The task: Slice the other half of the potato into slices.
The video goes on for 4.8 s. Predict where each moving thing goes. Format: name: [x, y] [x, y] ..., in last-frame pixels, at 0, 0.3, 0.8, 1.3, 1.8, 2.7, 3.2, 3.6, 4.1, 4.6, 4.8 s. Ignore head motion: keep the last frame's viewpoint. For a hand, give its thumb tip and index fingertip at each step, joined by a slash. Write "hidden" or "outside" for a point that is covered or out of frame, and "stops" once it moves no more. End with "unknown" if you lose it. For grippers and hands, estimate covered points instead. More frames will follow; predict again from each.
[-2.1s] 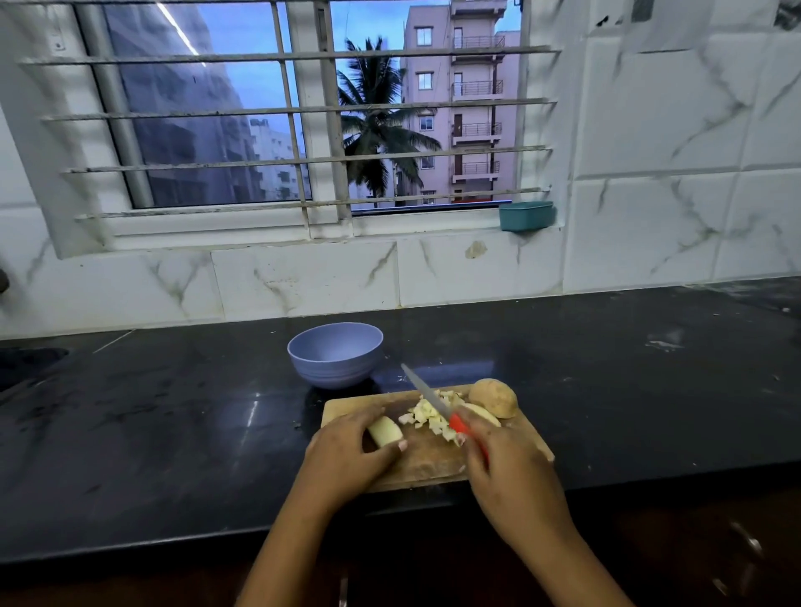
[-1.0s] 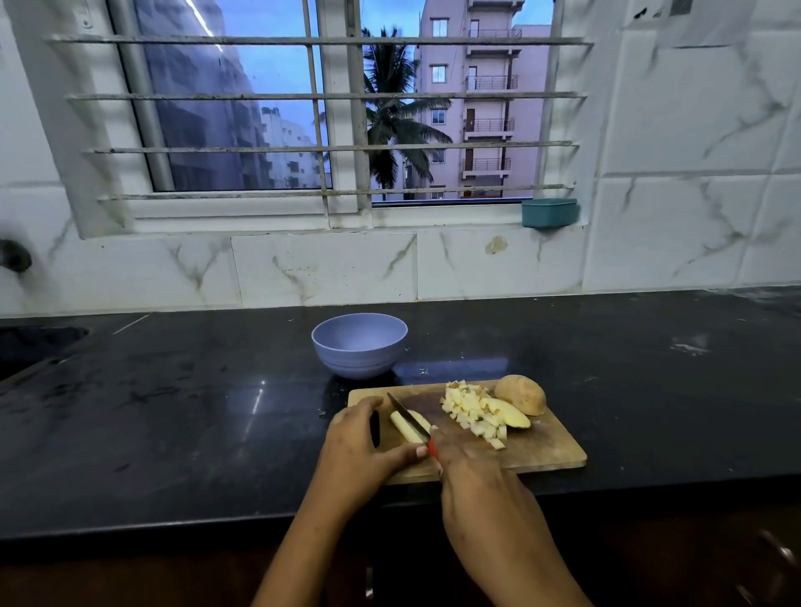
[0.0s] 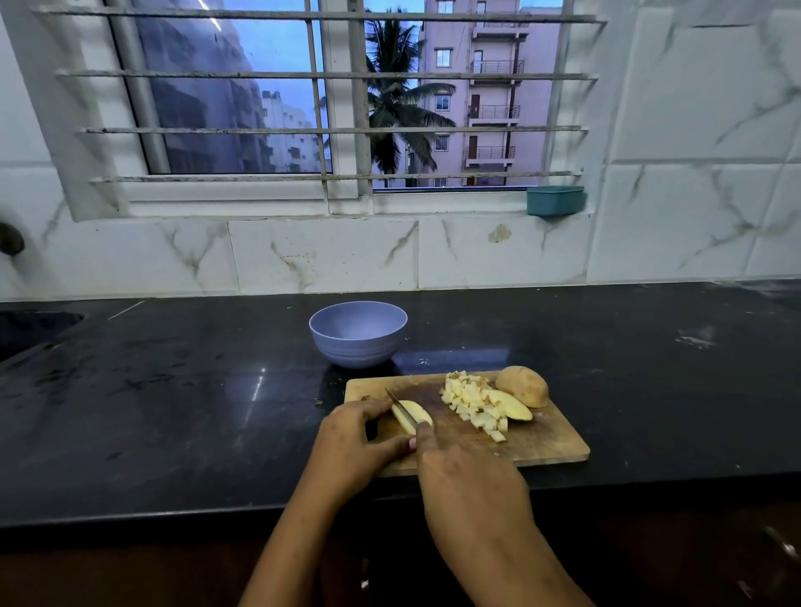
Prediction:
red-handled knife: [413, 422] [414, 425] [417, 430] [440, 415] [434, 427] [428, 428] [422, 424] [421, 423] [449, 430] [435, 423] [436, 421]
left hand: [415, 433]/[393, 388] [400, 431]/[398, 394] [411, 429]/[400, 392] [425, 433]/[395, 385] [423, 429]/[402, 384] [421, 428]/[397, 386] [420, 430]/[399, 389] [422, 432]/[400, 394] [421, 429]/[400, 387] [429, 426]/[404, 382] [428, 423]/[406, 381]
right hand: [437, 466]/[415, 398] [441, 459]/[414, 402] [450, 485]/[424, 412] [469, 435]/[443, 373] [456, 437]/[434, 381] [448, 446]/[428, 387] [449, 453]/[425, 392] [443, 456]/[421, 398] [475, 443]/[446, 387] [460, 434]/[435, 380] [463, 434]/[436, 380]

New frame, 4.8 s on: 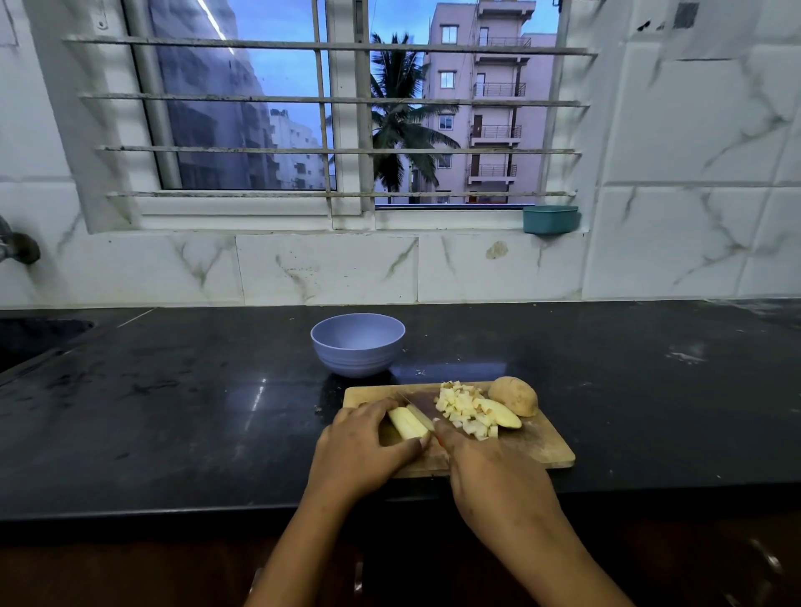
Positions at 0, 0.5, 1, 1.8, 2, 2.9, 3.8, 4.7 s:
red-handled knife: [429, 427] [426, 425] [426, 427] [479, 455] [488, 438] [509, 408] [478, 375] [459, 440]
peeled potato piece: [408, 424] [409, 424] [406, 422] [411, 423] [409, 420] [418, 402] [424, 390] [410, 391]
left hand: [421, 430]/[402, 390] [421, 431]/[402, 391] [425, 432]/[403, 394] [427, 422]/[417, 400] [417, 418]/[416, 388] [398, 414]/[414, 390] [410, 418]/[432, 415] [429, 422]/[426, 417]
right hand: [454, 439]/[430, 388] [449, 441]/[427, 391] [445, 457]/[422, 402] [492, 461]/[471, 413] [504, 453]/[484, 403] [524, 427]/[511, 380] [490, 402]/[481, 361] [491, 466]/[463, 406]

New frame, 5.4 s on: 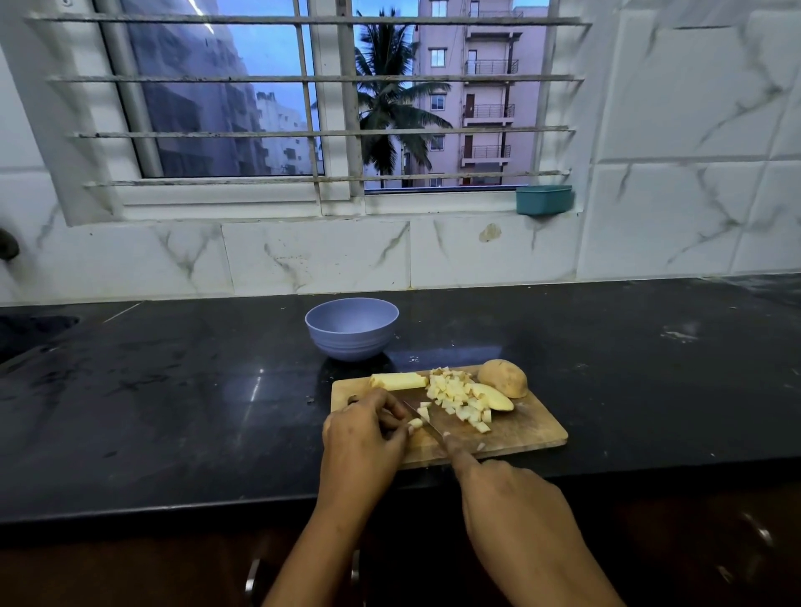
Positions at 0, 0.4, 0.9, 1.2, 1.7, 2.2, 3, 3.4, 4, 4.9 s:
red-handled knife: [434, 433] [428, 433] [419, 434] [429, 431] [472, 408] [485, 407] [468, 412] [461, 434] [445, 410] [436, 416]
potato strip: hidden hidden hidden hidden hidden hidden hidden [408, 391] [396, 410] [397, 414]
left hand: [416, 428]/[410, 421] [406, 430]/[397, 421] [401, 431]/[390, 420] [401, 424]/[387, 413] [415, 408]/[415, 390] [387, 382]/[398, 367] [391, 381]/[399, 371] [395, 388]/[391, 384] [387, 414]/[393, 400] [397, 415]/[406, 401]
right hand: [470, 476]/[440, 403] [457, 467]/[432, 403] [448, 474]/[423, 405] [450, 452]/[423, 397] [491, 415]/[474, 393] [501, 414]/[486, 388] [487, 423]/[474, 393] [474, 438]/[459, 412] [463, 429]/[445, 383] [467, 435]/[442, 385]

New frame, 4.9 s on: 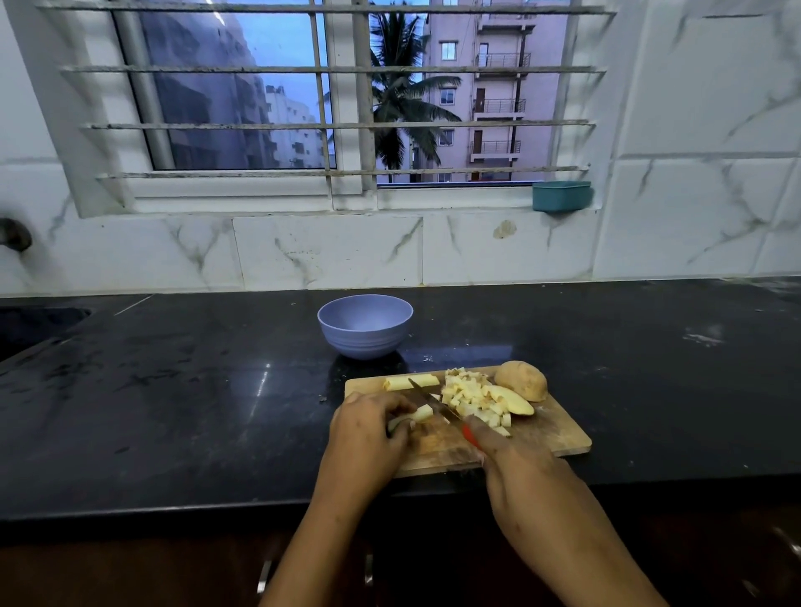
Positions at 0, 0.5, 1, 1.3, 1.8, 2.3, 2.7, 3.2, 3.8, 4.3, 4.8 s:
red-handled knife: [456, 421] [449, 422] [438, 427] [436, 433] [436, 436] [428, 431] [426, 424] [420, 430] [419, 436] [463, 430] [475, 412]
left hand: [413, 418]/[422, 404] [413, 424]/[405, 409] [404, 426]/[405, 407] [402, 422]/[406, 419] [410, 425]/[406, 424] [404, 428]/[405, 423] [393, 429]/[400, 420] [393, 431]/[396, 425] [394, 428]/[394, 423] [400, 423]/[394, 415] [428, 395]/[422, 382]
right hand: [487, 442]/[462, 389] [481, 441]/[454, 388] [469, 453]/[440, 396] [467, 460]/[434, 403] [463, 458]/[437, 404] [460, 462]/[429, 398] [456, 457]/[428, 392] [448, 453]/[420, 392] [459, 474]/[421, 401] [487, 443]/[460, 399] [498, 430]/[473, 387]

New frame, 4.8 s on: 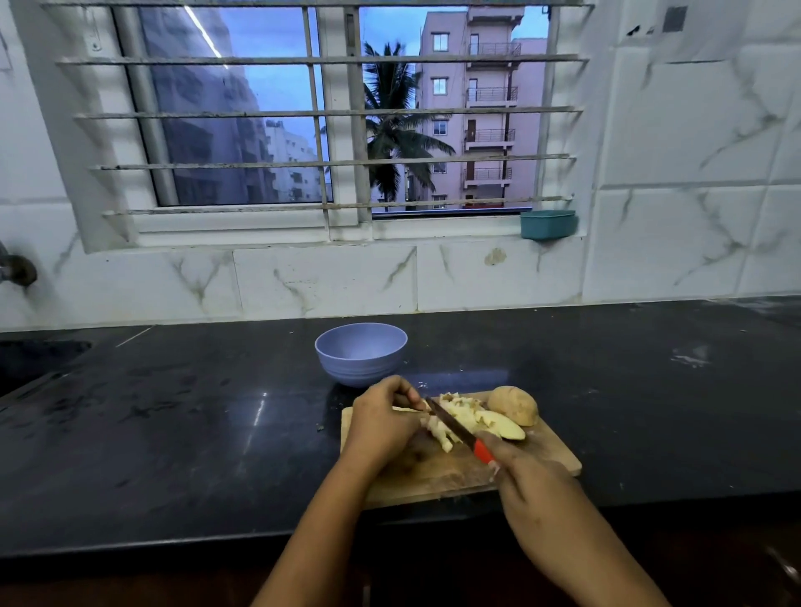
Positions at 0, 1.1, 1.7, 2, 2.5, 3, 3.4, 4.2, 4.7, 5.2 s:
red-handled knife: [467, 437] [461, 441] [471, 449] [452, 454] [434, 443] [423, 442] [423, 438] [417, 449] [415, 450] [412, 452]
potato strip: hidden hidden [410, 428] [409, 449] [404, 453] [403, 453] [408, 454] [404, 454] stops
left hand: [422, 421]/[416, 408] [402, 406]/[404, 400] [397, 422]/[394, 416] [401, 444]/[392, 440] [403, 445]/[396, 443] [410, 456]/[405, 458] [408, 466]/[401, 452] [407, 465]/[400, 456] [400, 461]/[397, 454] [396, 455]/[394, 450]
right hand: [489, 454]/[464, 412] [487, 465]/[464, 421] [495, 459]/[474, 424] [473, 470]/[451, 419] [468, 474]/[440, 414] [456, 472]/[427, 415] [459, 465]/[430, 410] [455, 470]/[425, 412] [454, 466]/[417, 409] [448, 487]/[415, 421]

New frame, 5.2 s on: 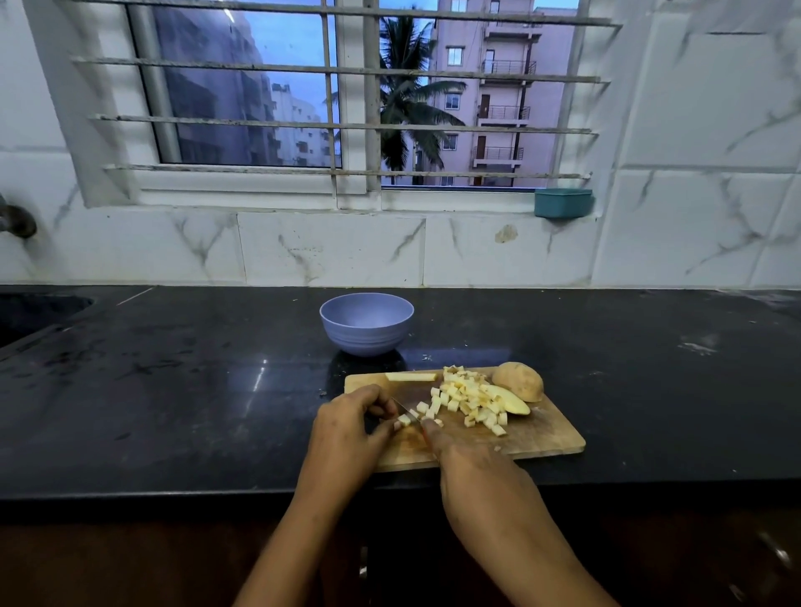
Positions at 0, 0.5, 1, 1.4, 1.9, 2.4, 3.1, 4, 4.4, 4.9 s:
red-handled knife: [417, 421] [417, 427] [452, 422] [490, 398] [490, 400] [448, 415] [453, 424] [437, 413] [432, 414] [429, 416]
peeled potato piece: [411, 377] [411, 377] [411, 377] [412, 379] [414, 381] [405, 395] [425, 417] [420, 420] [417, 420] [408, 424]
left hand: [399, 423]/[398, 418] [399, 423]/[396, 417] [409, 410]/[406, 407] [440, 399]/[443, 386] [412, 376]/[421, 370] [402, 388]/[394, 384] [420, 410]/[427, 406] [410, 426]/[415, 414] [414, 431]/[405, 408] [407, 431]/[399, 415]
right hand: [452, 456]/[421, 391] [453, 453]/[417, 390] [491, 446]/[456, 390] [514, 411]/[492, 383] [512, 403]/[493, 386] [465, 423]/[453, 391] [476, 441]/[457, 388] [470, 432]/[444, 375] [462, 433]/[438, 379] [462, 437]/[433, 383]

